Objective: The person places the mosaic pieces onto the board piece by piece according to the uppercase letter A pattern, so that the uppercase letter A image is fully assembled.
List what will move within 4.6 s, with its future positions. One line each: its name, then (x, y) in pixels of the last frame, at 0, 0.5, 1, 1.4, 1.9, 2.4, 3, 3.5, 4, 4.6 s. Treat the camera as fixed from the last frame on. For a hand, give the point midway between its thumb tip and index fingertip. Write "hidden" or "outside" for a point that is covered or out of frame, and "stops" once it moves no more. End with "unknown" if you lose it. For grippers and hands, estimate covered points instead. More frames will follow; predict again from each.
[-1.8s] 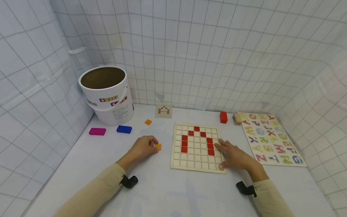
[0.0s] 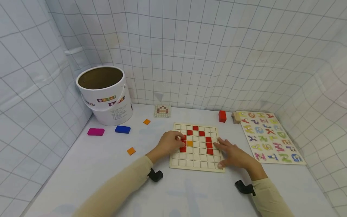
orange square mosaic tile: (131, 151) (131, 152) (134, 154) (152, 150) (173, 145) (195, 142) stops
orange square mosaic tile: (146, 122) (146, 122) (146, 122) (146, 122) (146, 122) (146, 122) (146, 122) hidden hidden (161, 124)
left hand: (178, 141) (130, 141) (130, 154) (142, 151) (170, 146) (190, 143) (190, 142) (146, 117) (144, 122) (155, 124)

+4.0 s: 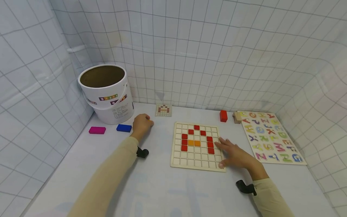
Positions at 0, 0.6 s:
left hand: (145, 121) (156, 123)

